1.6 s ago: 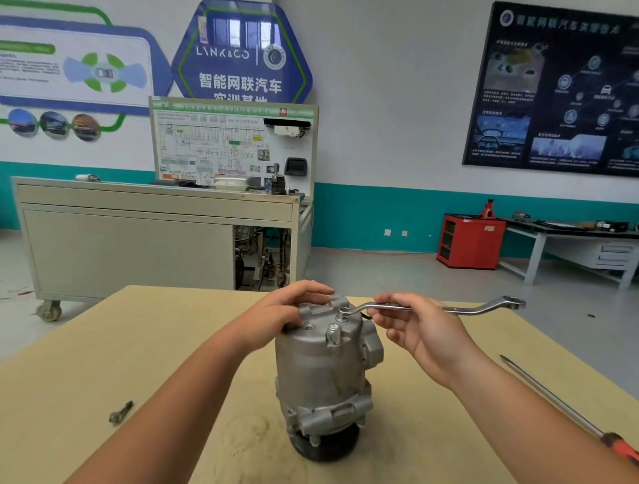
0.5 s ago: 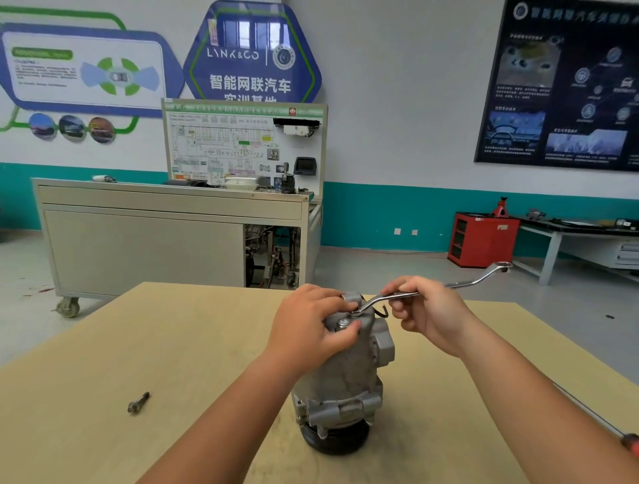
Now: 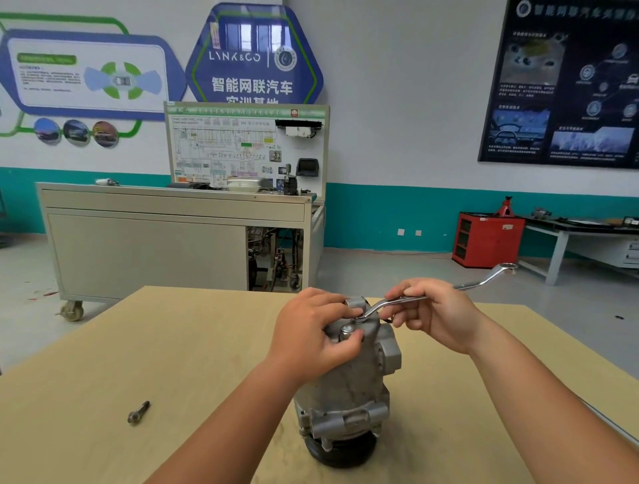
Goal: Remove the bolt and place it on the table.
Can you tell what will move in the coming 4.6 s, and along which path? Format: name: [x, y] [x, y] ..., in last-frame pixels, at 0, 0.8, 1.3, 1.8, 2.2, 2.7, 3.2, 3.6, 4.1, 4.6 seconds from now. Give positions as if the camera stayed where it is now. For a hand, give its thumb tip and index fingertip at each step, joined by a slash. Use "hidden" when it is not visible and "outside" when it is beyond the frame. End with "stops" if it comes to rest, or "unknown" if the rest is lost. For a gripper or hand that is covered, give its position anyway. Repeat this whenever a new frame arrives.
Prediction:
silver offset ring wrench: [435, 293] [448, 273] [440, 336] [417, 333] [436, 296] [401, 275] [457, 323] [429, 332] [446, 328] [385, 276]
left hand: [363, 332]/[362, 318] [354, 341]/[359, 288] [379, 330]/[353, 286] [379, 336]/[357, 307] [375, 338]/[363, 322] [374, 339]/[358, 312] [375, 336]/[347, 314] [371, 338]/[351, 314] [373, 337]/[362, 320] [374, 339]/[362, 322]
right hand: [404, 294]/[386, 301] [446, 263]/[436, 264] [415, 329]/[395, 307] [385, 326]/[372, 320] [435, 284]/[425, 297] [405, 264]/[402, 265] [436, 287]/[406, 310] [408, 297]/[371, 320] [428, 291]/[393, 307] [382, 257]/[371, 272]

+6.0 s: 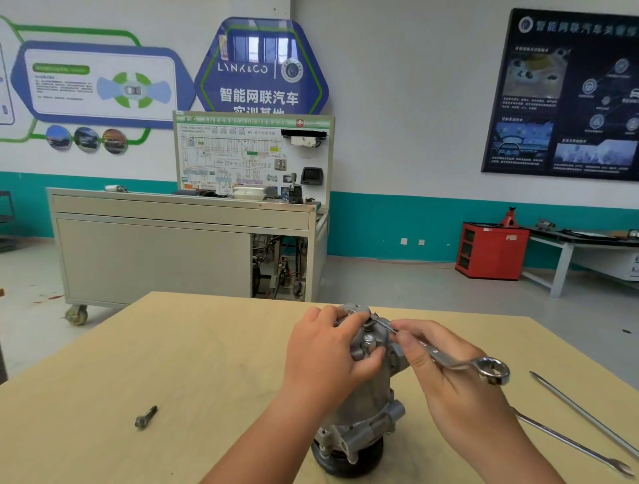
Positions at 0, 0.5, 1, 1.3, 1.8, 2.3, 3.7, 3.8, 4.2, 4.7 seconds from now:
silver offset ring wrench: [424, 346] [440, 359] [399, 285] [482, 317] [441, 346] [449, 336] [442, 340] [443, 336] [387, 289] [488, 294]
left hand: [383, 346]/[367, 323] [381, 347]/[366, 326] [381, 345]/[365, 318] [381, 345]/[353, 309] [382, 353]/[363, 322] [379, 347]/[362, 331] [391, 347]/[368, 312] [392, 347]/[371, 310] [388, 347]/[373, 313] [387, 344]/[356, 281]
right hand: [405, 339]/[388, 328] [405, 330]/[398, 337] [400, 271]/[390, 275] [457, 301]/[448, 300] [396, 326]/[396, 328] [419, 322]/[410, 319] [401, 311]/[396, 326] [399, 306]/[398, 325] [379, 271]/[378, 288] [478, 283]/[453, 283]

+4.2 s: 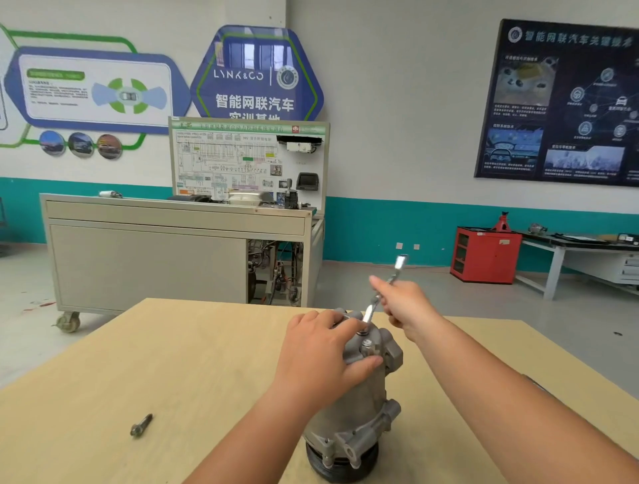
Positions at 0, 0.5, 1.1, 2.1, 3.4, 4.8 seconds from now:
silver offset ring wrench: [381, 294] [478, 299] [441, 343] [402, 288] [398, 296] [444, 328]
left hand: [382, 351]/[368, 318] [381, 349]/[351, 287] [382, 350]/[363, 310] [380, 350]/[353, 287] [381, 353]/[367, 319] [381, 351]/[368, 312]
right hand: [374, 276]/[373, 294] [469, 289]/[444, 288] [421, 327]/[400, 332] [401, 276]/[392, 281] [396, 291]/[389, 294] [413, 311]/[399, 321]

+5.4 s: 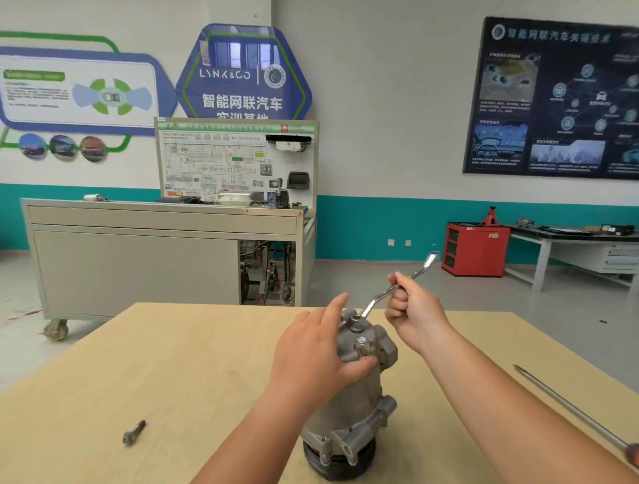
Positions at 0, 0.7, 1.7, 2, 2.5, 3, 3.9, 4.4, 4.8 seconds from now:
silver offset ring wrench: [394, 287] [429, 342] [453, 281] [466, 319] [419, 346] [434, 345] [450, 288] [432, 342] [439, 341]
left hand: [376, 348]/[346, 281] [375, 349]/[351, 292] [375, 345]/[342, 276] [375, 346]/[345, 283] [374, 349]/[357, 304] [374, 349]/[361, 306] [375, 346]/[334, 274] [375, 347]/[349, 289] [375, 351]/[361, 310]
right hand: [396, 272]/[388, 278] [414, 334]/[388, 331] [445, 278]/[445, 272] [444, 302]/[418, 309] [403, 338]/[379, 328] [420, 338]/[390, 327] [442, 270]/[426, 274] [410, 325]/[392, 328] [416, 315]/[396, 327]

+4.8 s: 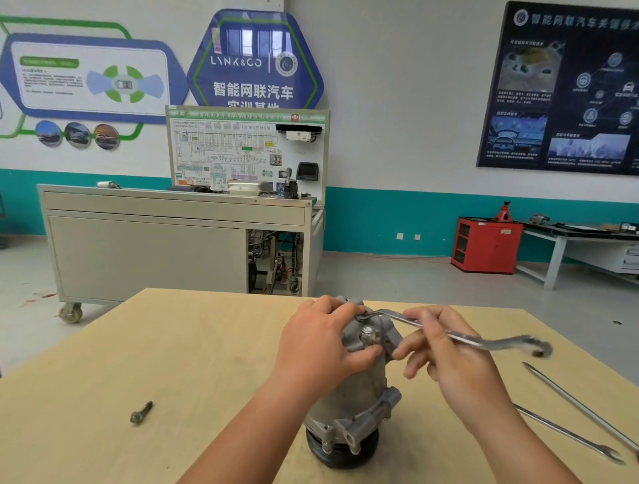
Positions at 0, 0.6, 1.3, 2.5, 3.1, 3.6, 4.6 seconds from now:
silver offset ring wrench: [447, 333] [385, 276] [440, 327] [430, 293] [432, 263] [436, 329] [454, 290]
left hand: [381, 342]/[368, 300] [382, 336]/[345, 264] [393, 343]/[354, 290] [380, 345]/[367, 307] [372, 351]/[360, 277] [375, 343]/[367, 297] [374, 346]/[355, 285]
right hand: [425, 306]/[403, 318] [388, 260]/[374, 264] [418, 313]/[400, 316] [432, 278]/[415, 289] [430, 251]/[421, 257] [405, 319]/[388, 319] [451, 278]/[426, 280]

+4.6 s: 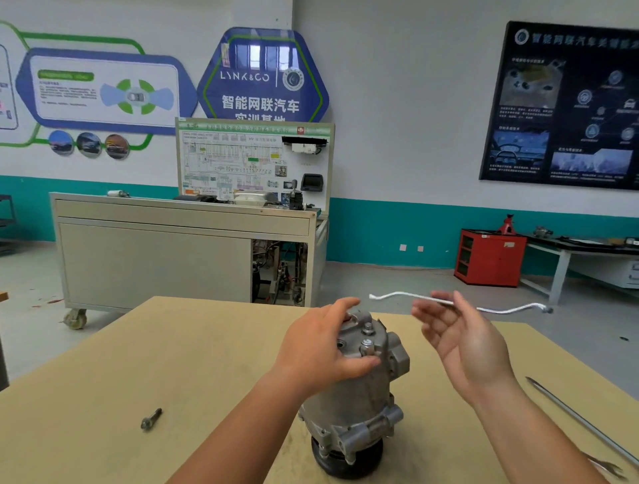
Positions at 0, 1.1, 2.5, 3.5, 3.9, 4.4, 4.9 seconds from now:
silver offset ring wrench: [457, 303] [385, 286] [380, 282] [451, 345] [372, 285] [461, 313] [451, 340]
left hand: [380, 357]/[361, 297] [381, 356]/[374, 303] [381, 362]/[372, 286] [378, 358]/[372, 311] [378, 358]/[379, 311] [379, 360]/[353, 278] [378, 358]/[373, 307]
right hand: [454, 292]/[430, 294] [388, 273]/[377, 276] [376, 271]/[367, 273] [409, 328]/[420, 336] [366, 274]/[362, 279] [469, 296]/[440, 301] [459, 316]/[421, 328]

